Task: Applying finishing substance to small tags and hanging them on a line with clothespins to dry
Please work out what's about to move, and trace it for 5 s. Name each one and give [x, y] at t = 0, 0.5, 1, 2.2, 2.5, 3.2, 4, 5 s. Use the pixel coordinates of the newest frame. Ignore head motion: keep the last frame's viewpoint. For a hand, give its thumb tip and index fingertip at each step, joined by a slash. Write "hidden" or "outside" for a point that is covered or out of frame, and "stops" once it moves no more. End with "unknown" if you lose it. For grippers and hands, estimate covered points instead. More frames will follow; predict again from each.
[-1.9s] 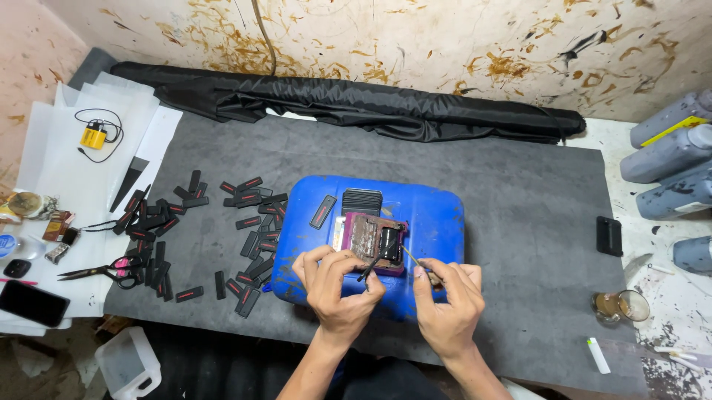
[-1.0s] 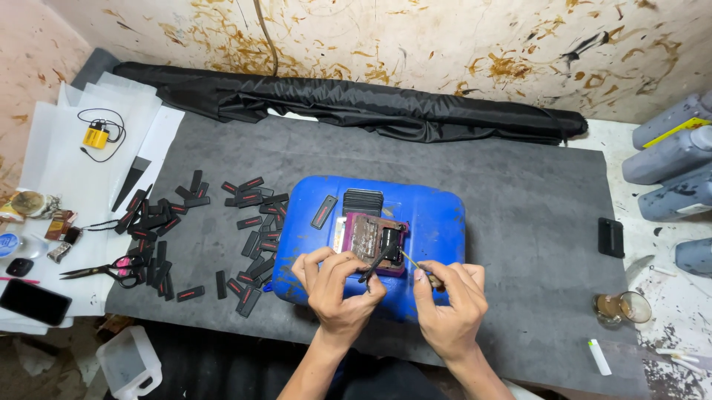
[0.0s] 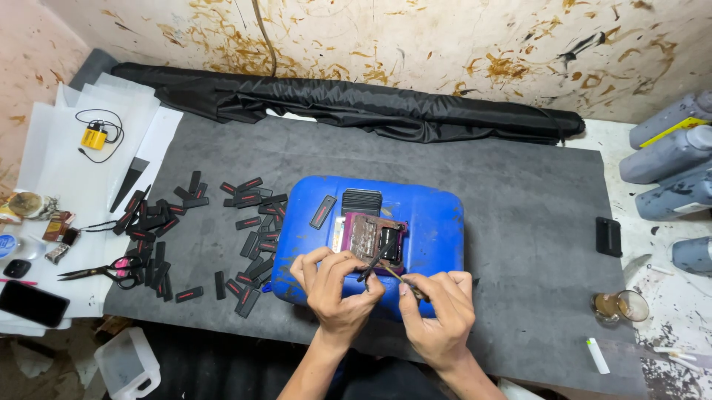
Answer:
black tag with red lettering: [370, 268] [373, 263] [374, 264] [374, 268] [373, 270] [374, 336] [373, 315] [344, 253]
thin applicator stick: [402, 280] [419, 263] [416, 264] [427, 260] [437, 253] [393, 313] [408, 318] [422, 253]
left hand: [372, 272]/[363, 263] [370, 273]/[362, 265] [370, 274]/[363, 266] [369, 278]/[362, 270] [364, 283]/[360, 275] [364, 328]/[364, 321] [365, 309]/[365, 305] [335, 260]/[346, 248]
right hand: [403, 285]/[404, 280] [419, 269]/[421, 263] [416, 271]/[419, 265] [427, 267]/[429, 260] [445, 269]/[445, 258] [403, 314]/[399, 311] [417, 320]/[416, 315] [430, 268]/[428, 259]

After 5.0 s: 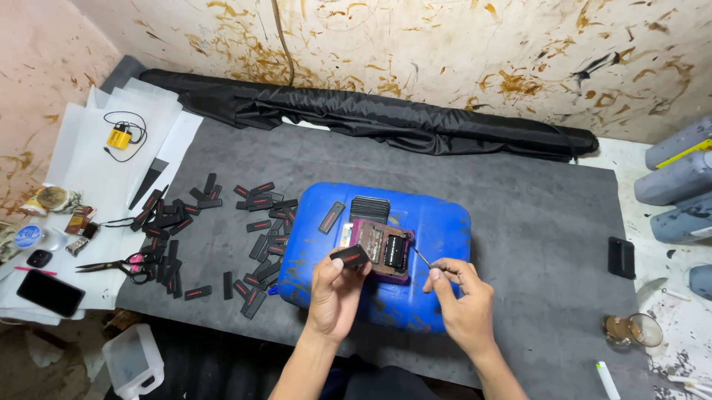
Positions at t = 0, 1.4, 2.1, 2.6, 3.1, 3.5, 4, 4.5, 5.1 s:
black tag with red lettering: [349, 257] [354, 260] [352, 261] [351, 261] [349, 261] [325, 254] [316, 257] stops
thin applicator stick: [426, 261] [391, 270] [387, 273] [388, 271] [392, 271] [433, 256] [423, 257] [424, 245] [419, 248]
left hand: [340, 263]/[351, 252] [347, 273]/[342, 266] [347, 274]/[339, 266] [345, 275]/[337, 267] [342, 274]/[337, 266] [316, 263]/[331, 252] [307, 264]/[321, 265] stops
right hand: [433, 276]/[432, 267] [397, 289]/[398, 278] [393, 291]/[394, 280] [392, 290]/[395, 280] [395, 288]/[398, 282] [436, 268]/[439, 262] [424, 263]/[426, 257] [428, 253]/[430, 247] [421, 254]/[425, 250]

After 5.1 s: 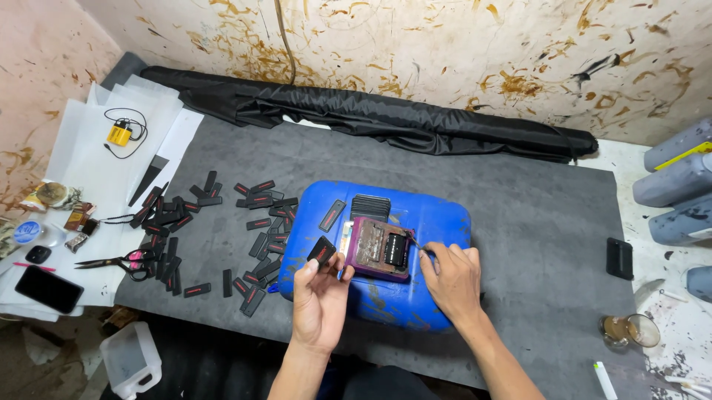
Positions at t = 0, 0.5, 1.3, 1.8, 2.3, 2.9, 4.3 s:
black tag with red lettering: [322, 254] [330, 254] [383, 307] [311, 340] outside hidden hidden
left hand: [312, 261]/[325, 259] [322, 262]/[333, 254] [374, 319]/[371, 301] [232, 395]/[226, 366] outside unknown
right hand: [423, 254]/[426, 249] [428, 256]/[438, 241] [386, 319]/[388, 304] [316, 340]/[302, 335] outside unknown

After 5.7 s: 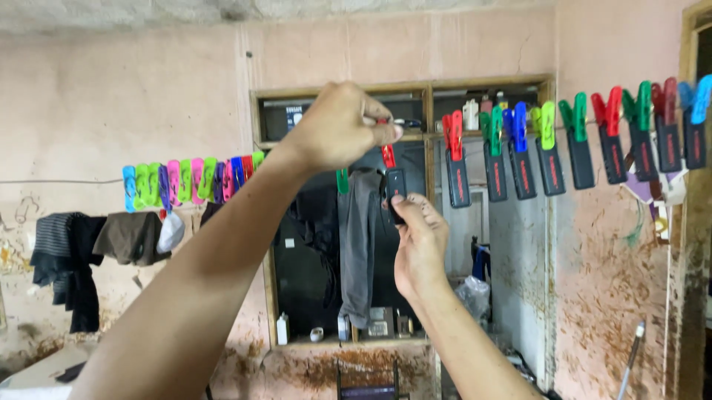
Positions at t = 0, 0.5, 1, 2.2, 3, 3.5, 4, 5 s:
black tag with red lettering: [396, 197] [390, 193] [388, 190] [400, 187] [418, 193] [418, 193] hidden hidden
red clothespin: [387, 152] [383, 152] [382, 153] [397, 147] [412, 146] [424, 150] hidden hidden
left hand: [393, 138]/[393, 134] [388, 137]/[392, 131] [391, 138]/[394, 132] [407, 134]/[396, 132] [422, 122]/[401, 106] [409, 224]/[414, 204] outside unknown
right hand: [396, 200]/[398, 201] [389, 196]/[389, 197] [388, 193]/[390, 196] [415, 219]/[403, 218] [408, 354]/[406, 328] [452, 392]/[445, 379] outside unknown

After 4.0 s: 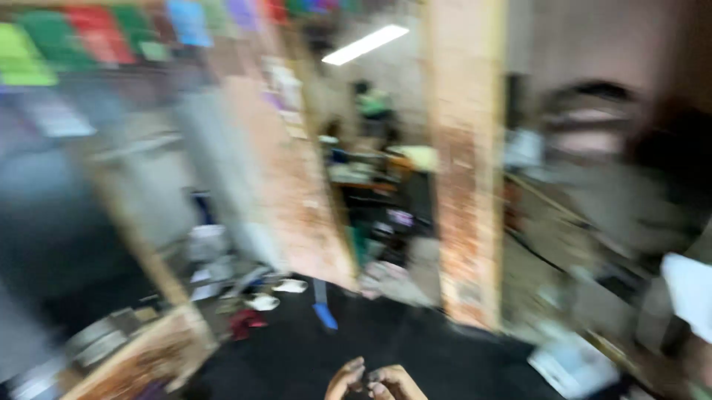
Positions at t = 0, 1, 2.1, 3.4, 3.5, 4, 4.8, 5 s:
left hand: [377, 379]/[386, 371] outside unknown
right hand: [397, 394]/[396, 389] outside unknown

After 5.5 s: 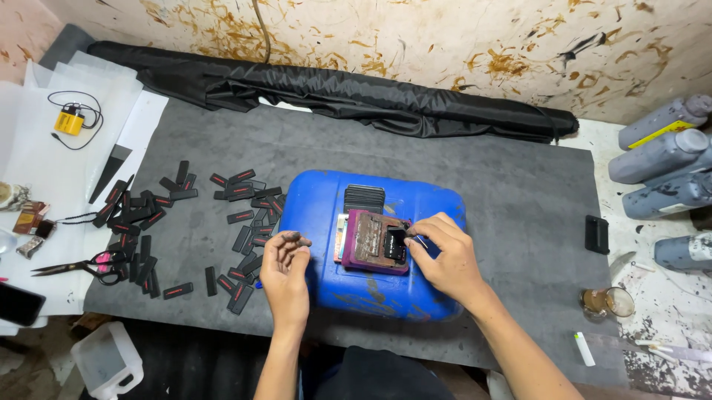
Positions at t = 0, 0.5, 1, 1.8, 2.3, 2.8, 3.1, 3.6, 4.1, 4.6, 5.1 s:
black tag with red lettering: [402, 231] [400, 233] [408, 241] [417, 243] [447, 275] [423, 277] [415, 282] [402, 230] [439, 244] [418, 278] [417, 284]
left hand: [304, 251]/[297, 234] [305, 251]/[299, 233] [309, 247]/[302, 233] [312, 248]/[305, 236] [362, 253]/[365, 235] [411, 249]/[409, 261] [417, 258]/[410, 257] [315, 237]/[319, 229] [340, 239]/[343, 234] [384, 267]/[390, 246] [399, 292]/[396, 279]
right hand: [411, 242]/[411, 235] [407, 242]/[407, 236] [412, 242]/[418, 239] [419, 243]/[429, 241] [455, 275]/[444, 279] [429, 278]/[422, 277] [417, 284]/[415, 282] [403, 231]/[409, 232] [444, 246]/[436, 248] [425, 281]/[419, 280] [421, 294]/[421, 286]

